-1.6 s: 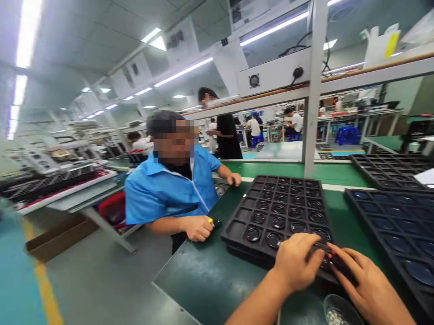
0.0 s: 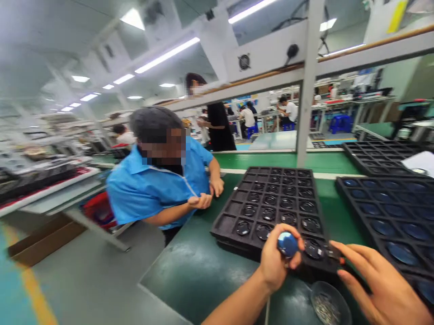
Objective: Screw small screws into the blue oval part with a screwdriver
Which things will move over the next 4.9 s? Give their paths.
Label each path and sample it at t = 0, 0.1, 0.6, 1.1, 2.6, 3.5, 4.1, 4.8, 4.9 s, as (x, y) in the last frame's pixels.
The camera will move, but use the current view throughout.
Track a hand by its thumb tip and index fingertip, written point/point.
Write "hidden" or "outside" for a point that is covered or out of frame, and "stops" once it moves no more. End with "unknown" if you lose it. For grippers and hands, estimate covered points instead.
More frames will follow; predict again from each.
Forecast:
black pliers with orange trim: (339, 257) (332, 264) (326, 272) (352, 269) (324, 265) (322, 266) (322, 267) (362, 261) (351, 267)
blue oval part: (288, 245) (289, 246) (296, 248) (319, 259) (301, 262) (303, 263) (304, 264) (298, 257) (298, 255)
left hand: (286, 226)/(299, 239) (287, 228)/(298, 241) (292, 234)/(304, 236) (314, 254)/(315, 242) (297, 236)/(312, 257) (300, 237)/(315, 260) (301, 240)/(314, 262) (300, 239)/(302, 248) (301, 240)/(304, 249)
right hand: (341, 276)/(330, 250) (338, 276)/(327, 250) (331, 278)/(319, 255) (329, 272)/(330, 266) (329, 271)/(320, 251) (329, 272)/(318, 254) (328, 272)/(319, 255) (356, 267)/(345, 247) (356, 279)/(342, 259)

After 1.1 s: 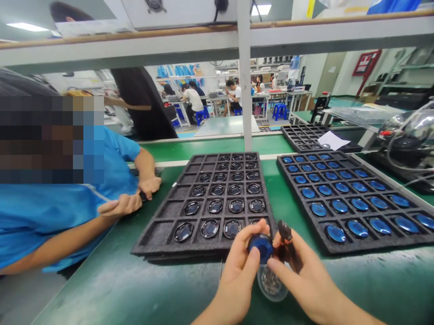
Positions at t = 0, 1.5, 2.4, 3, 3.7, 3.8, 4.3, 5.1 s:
black pliers with orange trim: (288, 246) (266, 252) (264, 253) (264, 254) (295, 238) (287, 246) (280, 259) (263, 254)
blue oval part: (260, 248) (244, 258) (245, 260) (246, 260) (242, 252) (242, 250) (243, 257) (244, 260)
left hand: (255, 246)/(257, 231) (239, 231)/(256, 246) (241, 234)/(257, 249) (243, 235)/(257, 250) (243, 232)/(247, 239) (244, 232)/(248, 240) (241, 231)/(252, 244) (241, 234)/(253, 250)
right hand: (270, 258)/(271, 250) (270, 256)/(262, 238) (270, 257)/(261, 242) (269, 257)/(261, 242) (290, 246)/(281, 229) (291, 256)/(280, 240) (282, 269)/(272, 245) (269, 261)/(261, 243)

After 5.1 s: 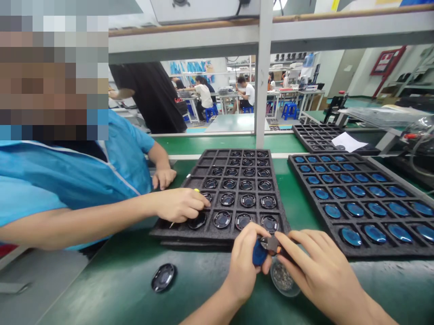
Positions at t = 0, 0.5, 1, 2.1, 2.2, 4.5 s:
black pliers with orange trim: (279, 247) (278, 248) (277, 249) (303, 264) (302, 273) (338, 216)
blue oval part: (163, 277) (163, 277) (163, 277) (163, 277) (163, 277) (181, 276)
left hand: (258, 226)/(268, 242) (259, 226)/(268, 243) (259, 226)/(268, 244) (260, 227)/(264, 237) (260, 226)/(265, 237) (177, 265)/(189, 248)
right hand: (285, 254)/(276, 236) (285, 253)/(277, 237) (284, 254)/(276, 238) (308, 273)/(295, 254) (309, 278)/(295, 259) (341, 214)/(318, 203)

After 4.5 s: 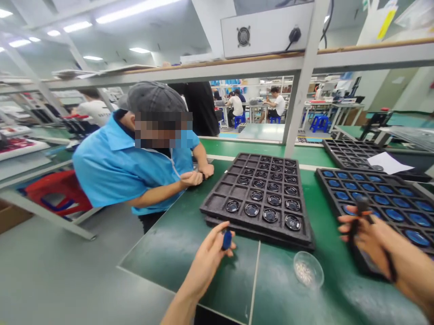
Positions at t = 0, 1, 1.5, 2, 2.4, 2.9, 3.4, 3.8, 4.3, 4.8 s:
black pliers with orange trim: (364, 226) (323, 238) (308, 236) (307, 237) (307, 237) (307, 237) (344, 241) (319, 251) (317, 243) (324, 239)
blue oval part: (227, 240) (313, 248) (292, 231) (295, 233) (295, 234) (295, 234) (290, 231) (289, 230) (294, 239) (294, 228)
left hand: (225, 231)/(229, 225) (313, 233)/(321, 237) (285, 215)/(298, 230) (289, 217)/(302, 234) (290, 218)/(302, 234) (289, 219)/(301, 234) (287, 216)/(295, 229) (287, 215)/(296, 230) (294, 222)/(300, 232) (288, 209)/(302, 229)
right hand: (367, 223)/(344, 212) (314, 249)/(306, 237) (315, 244)/(307, 229) (314, 244)/(306, 230) (314, 245)/(307, 230) (314, 244)/(307, 230) (336, 247)/(326, 228) (327, 258)/(313, 242) (323, 247)/(312, 231) (331, 244)/(321, 228)

